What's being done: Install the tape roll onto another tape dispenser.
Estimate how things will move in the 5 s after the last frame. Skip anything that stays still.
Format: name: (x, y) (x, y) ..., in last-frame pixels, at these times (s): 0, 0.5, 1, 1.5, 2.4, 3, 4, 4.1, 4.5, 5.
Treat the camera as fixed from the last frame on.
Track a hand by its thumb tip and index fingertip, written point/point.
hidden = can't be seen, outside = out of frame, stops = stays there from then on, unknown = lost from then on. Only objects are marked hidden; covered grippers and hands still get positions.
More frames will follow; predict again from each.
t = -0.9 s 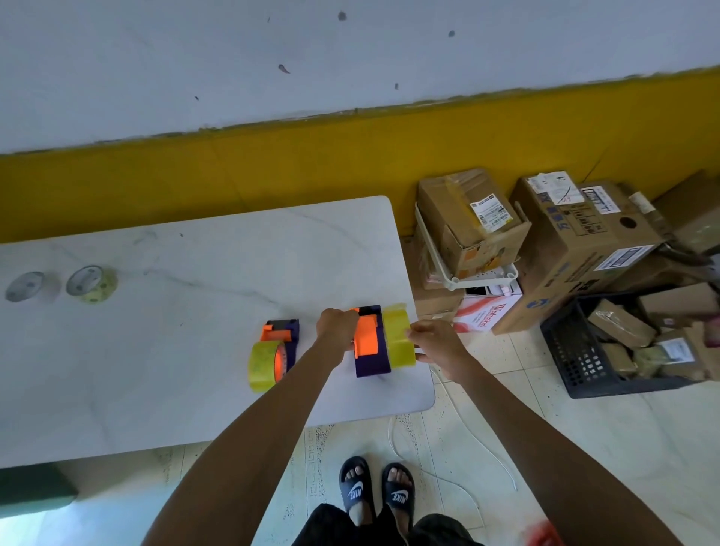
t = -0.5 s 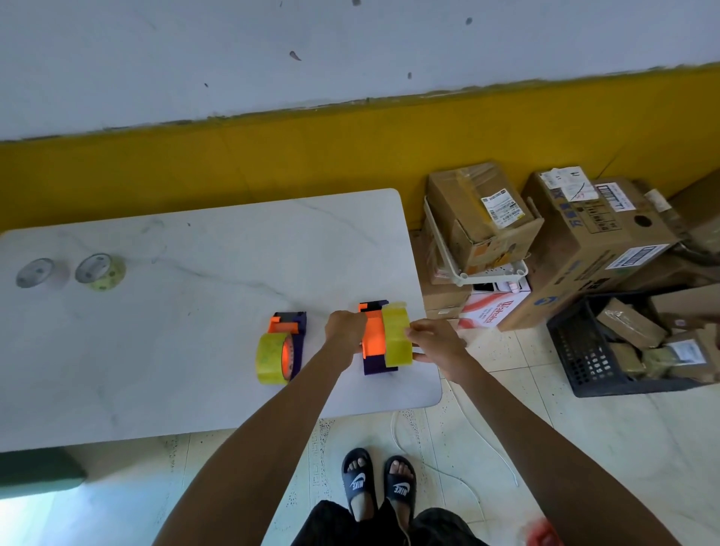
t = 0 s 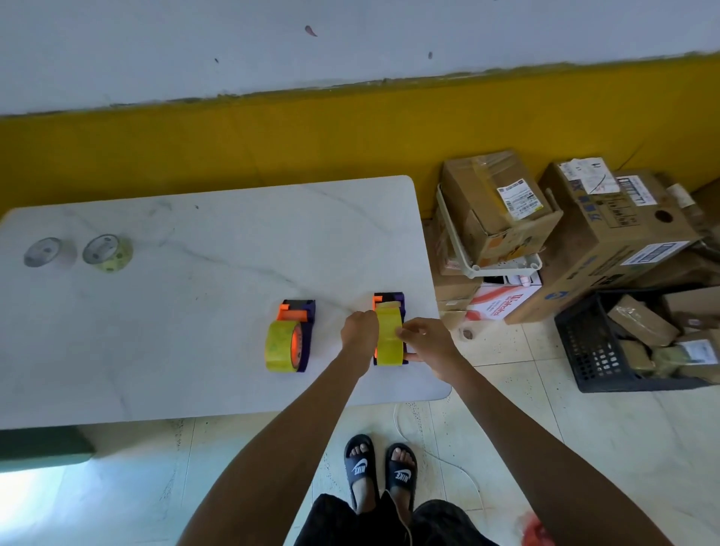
yellow tape roll: (389, 333) (388, 333) (388, 333) (389, 337) (375, 329) (372, 335) (358, 333) stops
blue and orange tape dispenser: (390, 319) (390, 318) (389, 319) (392, 321) (383, 319) (377, 320) (380, 319) (379, 313) (372, 315) (367, 321)
left hand: (369, 315)/(374, 318) (379, 319)/(375, 317) (377, 307)/(367, 317) (374, 307)/(379, 320) (390, 320)/(370, 331) (390, 330)/(364, 334) (377, 335)/(353, 346) (373, 327)/(354, 337) (369, 324)/(357, 332) (375, 324)/(356, 334)
right hand: (396, 332)/(398, 338) (400, 306)/(404, 319) (389, 301)/(390, 310) (396, 309)/(402, 310) (398, 306)/(398, 304) (411, 284)/(410, 288) (402, 306)/(399, 310) (392, 313)/(388, 311) (395, 297)/(366, 317) (382, 302)/(381, 352)

